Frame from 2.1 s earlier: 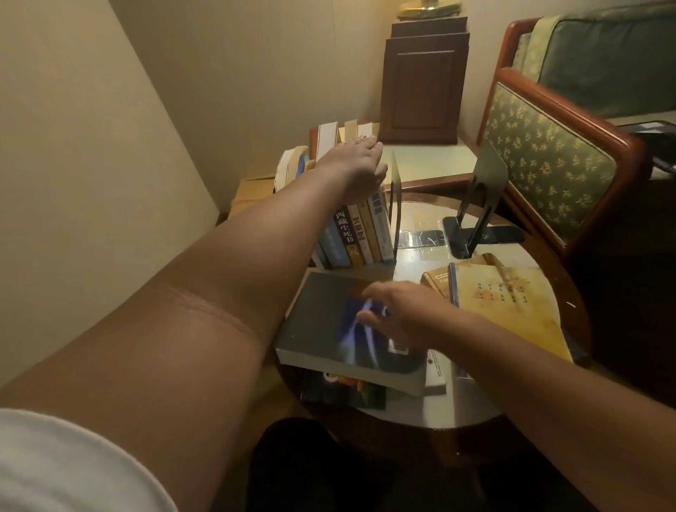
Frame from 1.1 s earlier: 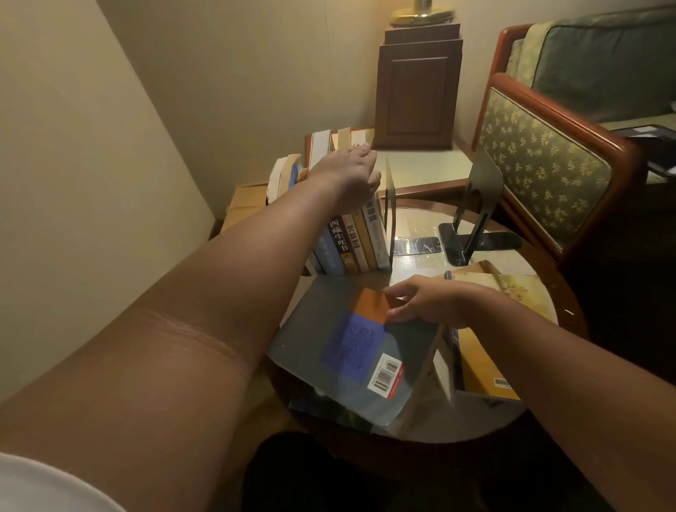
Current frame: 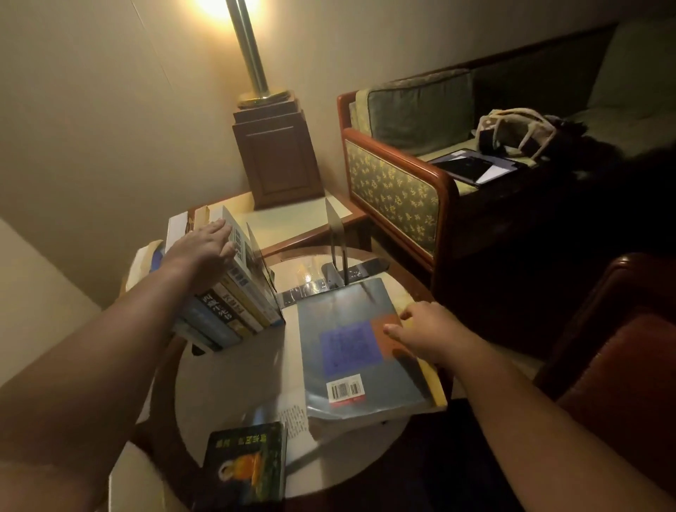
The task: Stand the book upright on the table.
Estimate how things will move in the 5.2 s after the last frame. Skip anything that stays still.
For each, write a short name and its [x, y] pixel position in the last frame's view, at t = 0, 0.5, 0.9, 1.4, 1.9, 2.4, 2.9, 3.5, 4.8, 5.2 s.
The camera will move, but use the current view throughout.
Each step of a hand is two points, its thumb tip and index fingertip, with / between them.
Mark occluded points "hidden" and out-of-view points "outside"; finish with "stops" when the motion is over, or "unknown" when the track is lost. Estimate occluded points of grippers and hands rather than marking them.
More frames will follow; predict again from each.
large gray book with blue and orange patches: [357, 354] [356, 353] [350, 357] [289, 285] [285, 279] [261, 256] [263, 258] [272, 279] stops
yellow book with dark blue spine: [433, 389] [433, 389] [433, 389] [433, 389] [433, 389] [433, 389] [433, 389] [433, 389] [405, 354] [413, 358]
left hand: [231, 239]/[228, 221] [230, 239]/[229, 222] [232, 238]/[230, 220] [235, 237]/[231, 217] [233, 238]/[230, 217] [233, 237]/[229, 215] [250, 230]/[248, 214] [275, 216]/[257, 213] [266, 227]/[247, 205] [263, 227]/[245, 205]
right hand: [382, 324]/[399, 317] [355, 309]/[372, 276] [344, 276]/[356, 252] [275, 229]/[292, 209] [255, 237]/[264, 213] [257, 238]/[264, 200] [271, 239]/[267, 240] [279, 259]/[273, 267] [360, 377]/[366, 320] [353, 350]/[346, 306]

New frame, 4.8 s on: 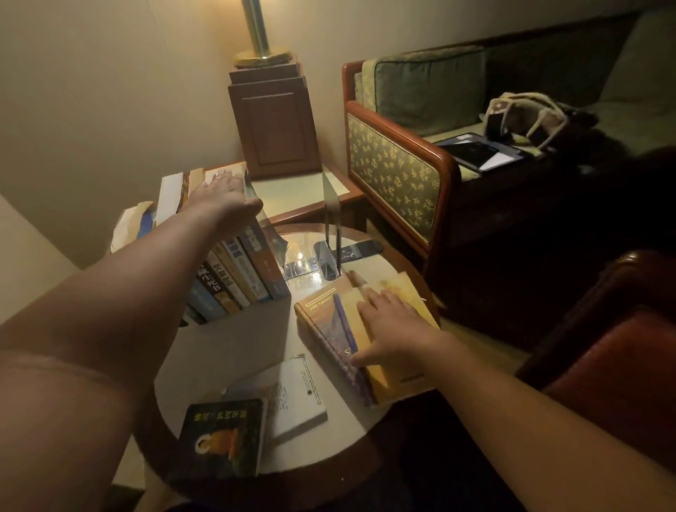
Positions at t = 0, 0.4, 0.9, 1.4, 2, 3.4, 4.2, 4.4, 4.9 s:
yellow book with dark blue spine: [393, 338] [398, 342] [363, 257] [319, 249] [284, 216] [274, 245] [278, 250] stops
thick purple and gold hardcover book: [330, 333] [330, 333] [330, 333] [330, 333] [330, 333] [330, 333] [363, 355] [378, 337] [412, 333]
left hand: [257, 197]/[238, 172] [254, 196]/[236, 171] [254, 197]/[237, 171] [255, 195]/[237, 168] [254, 191]/[239, 169] [275, 198]/[267, 183] [266, 198]/[263, 189] stops
right hand: [346, 359]/[357, 301] [340, 331]/[337, 286] [359, 267]/[345, 218] [320, 225]/[327, 201] [287, 197]/[289, 168] [275, 223]/[263, 233] [291, 326]/[301, 301] [315, 341]/[312, 295] [356, 362]/[331, 309]

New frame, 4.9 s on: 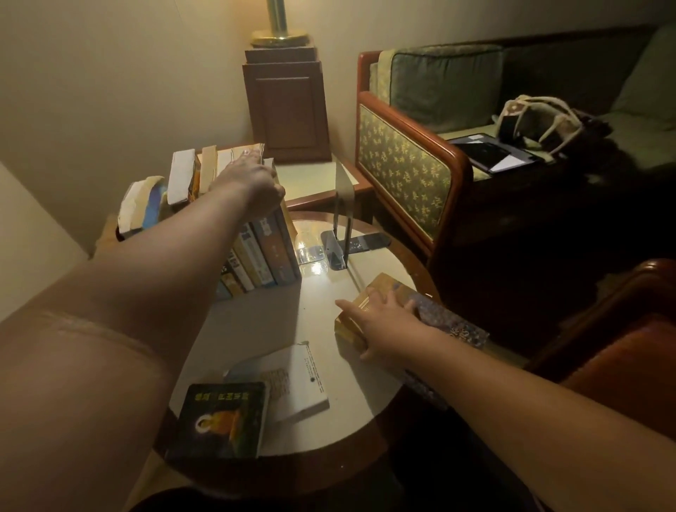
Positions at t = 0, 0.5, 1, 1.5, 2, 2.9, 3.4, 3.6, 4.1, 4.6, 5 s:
thick purple and gold hardcover book: [417, 327] [422, 324] [396, 301] [340, 266] [347, 274] [304, 213] [300, 220] [296, 224] [298, 227] stops
left hand: [279, 184]/[277, 173] [278, 182]/[277, 172] [277, 181]/[276, 172] [278, 181]/[277, 170] [280, 182]/[277, 171] [282, 185]/[279, 174] [280, 180]/[285, 160] [280, 179]/[290, 169] [314, 185]/[290, 176] [309, 185]/[282, 177] [310, 186]/[279, 190]
right hand: [360, 352]/[337, 299] [364, 337]/[350, 316] [355, 277]/[359, 258] [326, 270]/[343, 243] [325, 251]/[344, 205] [293, 199]/[290, 177] [311, 204]/[296, 206] [318, 207]/[306, 212] [309, 210]/[298, 210] [313, 223]/[300, 229] [246, 416]/[242, 364]

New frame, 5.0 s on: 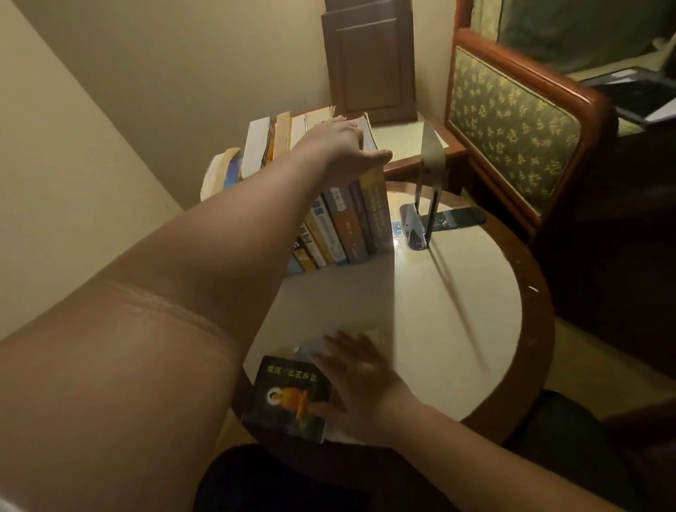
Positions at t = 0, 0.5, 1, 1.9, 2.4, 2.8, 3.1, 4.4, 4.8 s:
small dark book with Buddha cover: [289, 399] [387, 321] [384, 317] [415, 279] [396, 218] [394, 213] [386, 204] [391, 201] [391, 201]
small white and light blue book: [354, 354] [459, 316] [466, 305] [466, 305] [466, 305] [466, 305] [466, 305] [466, 305] [455, 316]
left hand: [391, 154]/[355, 159] [393, 152]/[357, 159] [394, 151]/[358, 158] [394, 155]/[358, 162] [394, 150]/[366, 127] [393, 153]/[363, 140] [394, 151]/[366, 131] [394, 152]/[361, 142] [394, 153]/[361, 156]
right hand: [313, 399]/[311, 346] [411, 327]/[414, 290] [364, 337]/[378, 293] [398, 283]/[408, 230] [380, 233]/[393, 185] [402, 210]/[395, 203] [397, 195]/[386, 189] [403, 322]/[411, 287] [416, 337]/[417, 282]

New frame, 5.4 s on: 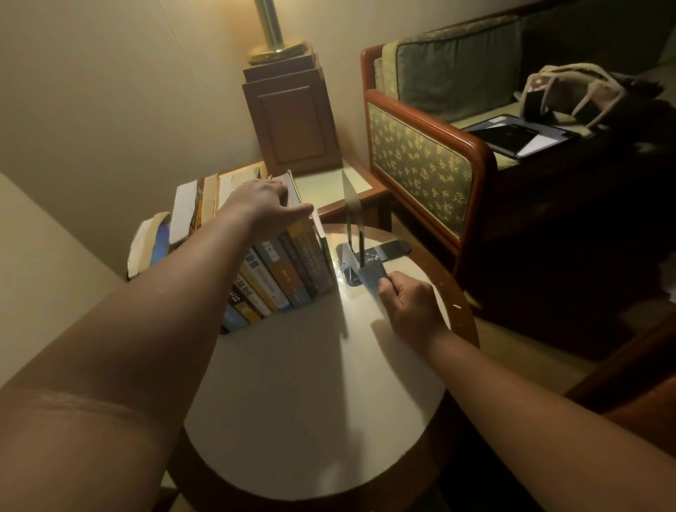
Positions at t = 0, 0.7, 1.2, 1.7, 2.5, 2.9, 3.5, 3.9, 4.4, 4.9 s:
small white and light blue book: [378, 283] [359, 277] [335, 231] [331, 236] [328, 232] [327, 238] [327, 233] [326, 234] [322, 232] [320, 227]
left hand: [314, 204]/[286, 197] [314, 203]/[286, 195] [314, 204]/[288, 189] [315, 205]/[288, 185] [310, 194]/[293, 185] [286, 207]/[286, 206] [285, 297]/[277, 256] [285, 293]/[279, 254] [271, 291]/[279, 253] [265, 294]/[272, 260]
right hand: [386, 278]/[388, 299] [366, 282]/[376, 247] [336, 250]/[339, 220] [334, 240]/[325, 232] [328, 233]/[320, 225] [324, 248]/[319, 234] [306, 263]/[322, 235] [306, 265]/[323, 234] [309, 269]/[325, 236] [319, 266]/[327, 237]

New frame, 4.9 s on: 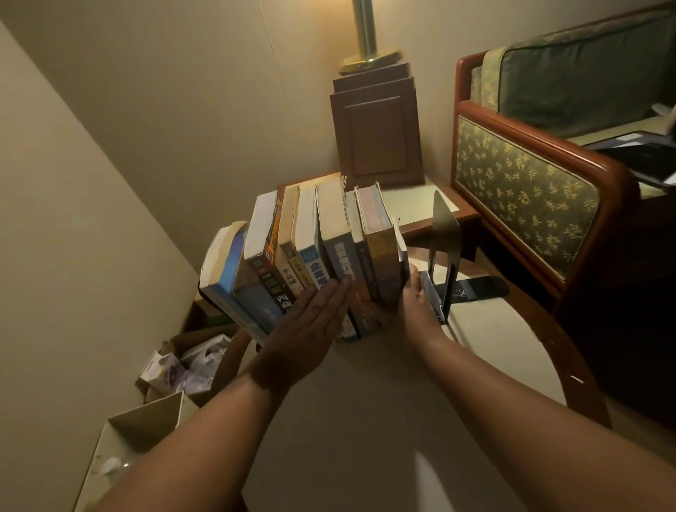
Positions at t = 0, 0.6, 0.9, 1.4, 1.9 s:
left hand: [331, 321]/[345, 286] [335, 320]/[344, 286] [309, 335]/[320, 300] [299, 328]/[317, 298] [305, 333]/[320, 299]
right hand: [394, 297]/[406, 264] [377, 310]/[392, 265] [392, 305]/[409, 262] [376, 301]/[406, 259] [364, 296]/[403, 258]

